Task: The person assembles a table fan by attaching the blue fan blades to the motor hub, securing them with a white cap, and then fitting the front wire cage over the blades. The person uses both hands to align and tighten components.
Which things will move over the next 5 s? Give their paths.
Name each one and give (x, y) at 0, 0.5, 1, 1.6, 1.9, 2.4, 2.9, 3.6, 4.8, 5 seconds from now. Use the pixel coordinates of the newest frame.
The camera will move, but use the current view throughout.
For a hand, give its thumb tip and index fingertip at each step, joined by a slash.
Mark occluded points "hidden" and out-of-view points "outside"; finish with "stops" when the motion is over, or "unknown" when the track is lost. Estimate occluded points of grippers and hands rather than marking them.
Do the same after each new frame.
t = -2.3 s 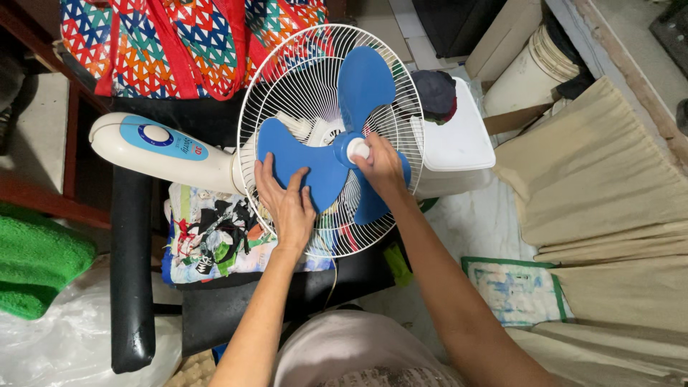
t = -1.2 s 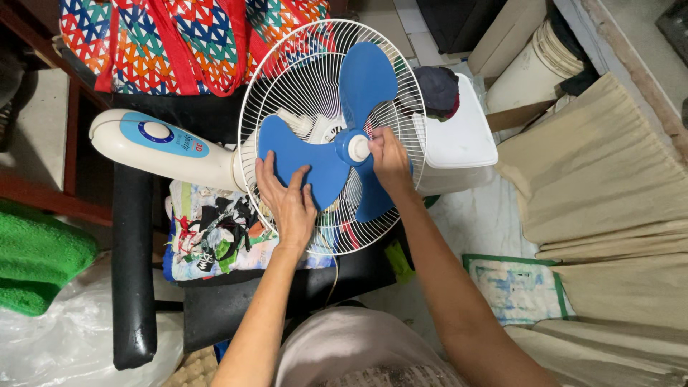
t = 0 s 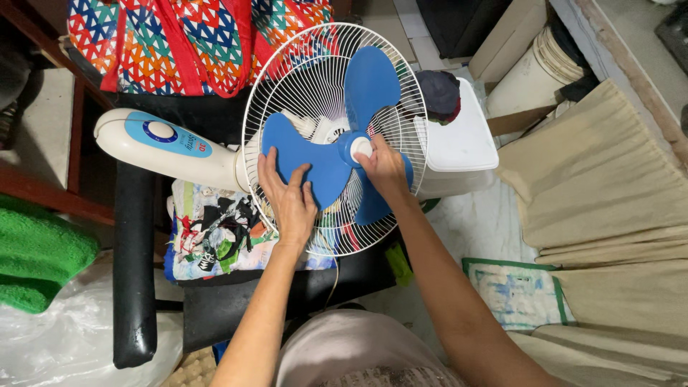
left hand: (305, 186)/(309, 168) (306, 184)/(309, 168) (305, 185)/(308, 168) (352, 179)/(343, 141) stops

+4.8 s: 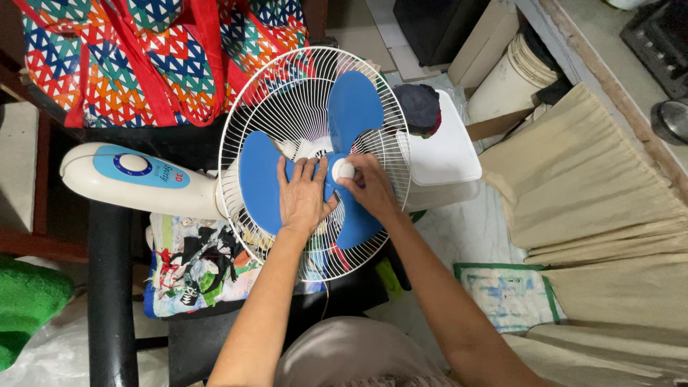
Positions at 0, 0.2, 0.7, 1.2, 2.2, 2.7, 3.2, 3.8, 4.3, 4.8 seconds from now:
right hand: (343, 181)/(351, 166) (336, 168)/(353, 167) (338, 176)/(349, 162) (339, 173)/(352, 163) (339, 173)/(353, 166) (339, 175)/(353, 162) stops

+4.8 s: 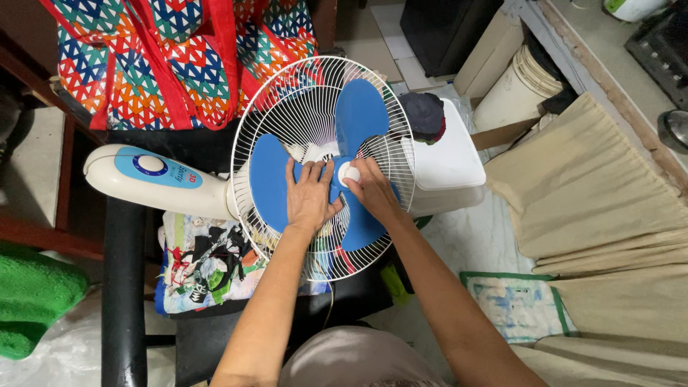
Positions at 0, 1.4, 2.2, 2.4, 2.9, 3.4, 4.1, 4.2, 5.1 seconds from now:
white table fan body with rear wire cage: (289, 173) (306, 174) (293, 172) (305, 162) (252, 141) (185, 168) (174, 223) (172, 220) (178, 216)
blue three-blade fan propeller: (341, 170) (346, 176) (338, 167) (348, 155) (272, 116) (183, 140) (164, 233) (162, 230) (159, 228)
white blade cap: (348, 174) (353, 179) (346, 168) (356, 153) (279, 115) (184, 134) (161, 233) (159, 231) (155, 229)
left hand: (339, 202)/(328, 162) (260, 126)/(258, 132) (205, 154)/(216, 154) (191, 167)/(210, 163) (150, 252)/(169, 224) (226, 316)/(210, 277) (279, 293)/(266, 272) (276, 287)/(265, 268) (266, 269)/(277, 257)
right hand: (346, 182)/(352, 166) (387, 247)/(377, 249) (411, 230)/(394, 231) (448, 209)/(432, 211) (461, 57)/(441, 44) outside (73, 65)/(68, 60) (81, 71)/(83, 68) (164, 181)/(137, 156)

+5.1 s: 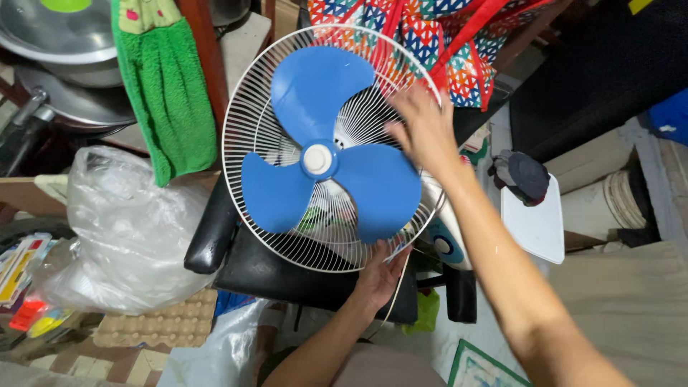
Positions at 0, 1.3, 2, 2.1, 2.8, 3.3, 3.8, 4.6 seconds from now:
white table fan body with rear wire cage: (339, 159) (356, 146) (348, 139) stops
blue three-blade fan propeller: (319, 160) (343, 152) (344, 139) (345, 140) (343, 145) stops
white blade cap: (316, 159) (343, 153) (343, 141) (344, 141) (343, 147) stops
left hand: (381, 243)/(389, 239) (405, 249)/(426, 268) (343, 155)/(341, 128) (340, 154)/(340, 130) (333, 158)/(343, 139) (346, 154)/(340, 131) (338, 161)/(338, 139) (345, 160)/(337, 135)
right hand: (388, 131)/(391, 103) (455, 118)/(465, 94) (415, 134)/(414, 127) (414, 133)/(414, 126) stops

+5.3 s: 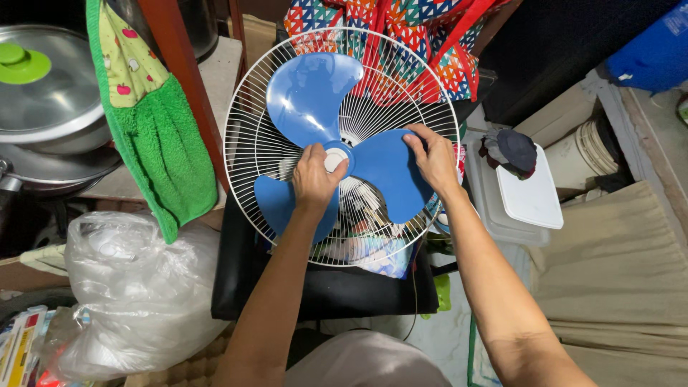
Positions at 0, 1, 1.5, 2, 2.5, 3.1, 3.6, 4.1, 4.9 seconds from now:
white table fan body with rear wire cage: (344, 156) (344, 156) (344, 156) (344, 156) (344, 156) (368, 152) (536, 168) stops
blue three-blade fan propeller: (337, 160) (334, 160) (334, 162) (332, 163) (336, 164) (357, 159) (422, 151) stops
white blade cap: (335, 161) (333, 160) (335, 161) (334, 160) (337, 161) (356, 151) stops
left hand: (345, 160)/(324, 156) (343, 163)/(321, 161) (337, 190)/(306, 164) (343, 197)/(314, 163) (347, 196)/(317, 164) (356, 196)/(327, 168) (537, 335)/(566, 315) outside outside
right hand: (405, 135)/(406, 129) (403, 134)/(404, 129) (358, 164)/(365, 143) (335, 171)/(334, 153) (333, 174)/(334, 150) (455, 185)/(476, 161) (569, 338)/(571, 329) outside outside

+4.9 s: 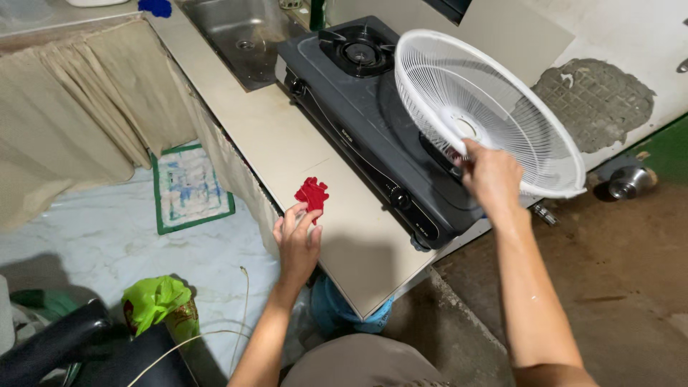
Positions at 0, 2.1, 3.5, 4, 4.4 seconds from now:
white front wire cage with round logo plate: (482, 120) outside outside outside outside
right hand: (461, 167)/(458, 152) outside outside outside outside

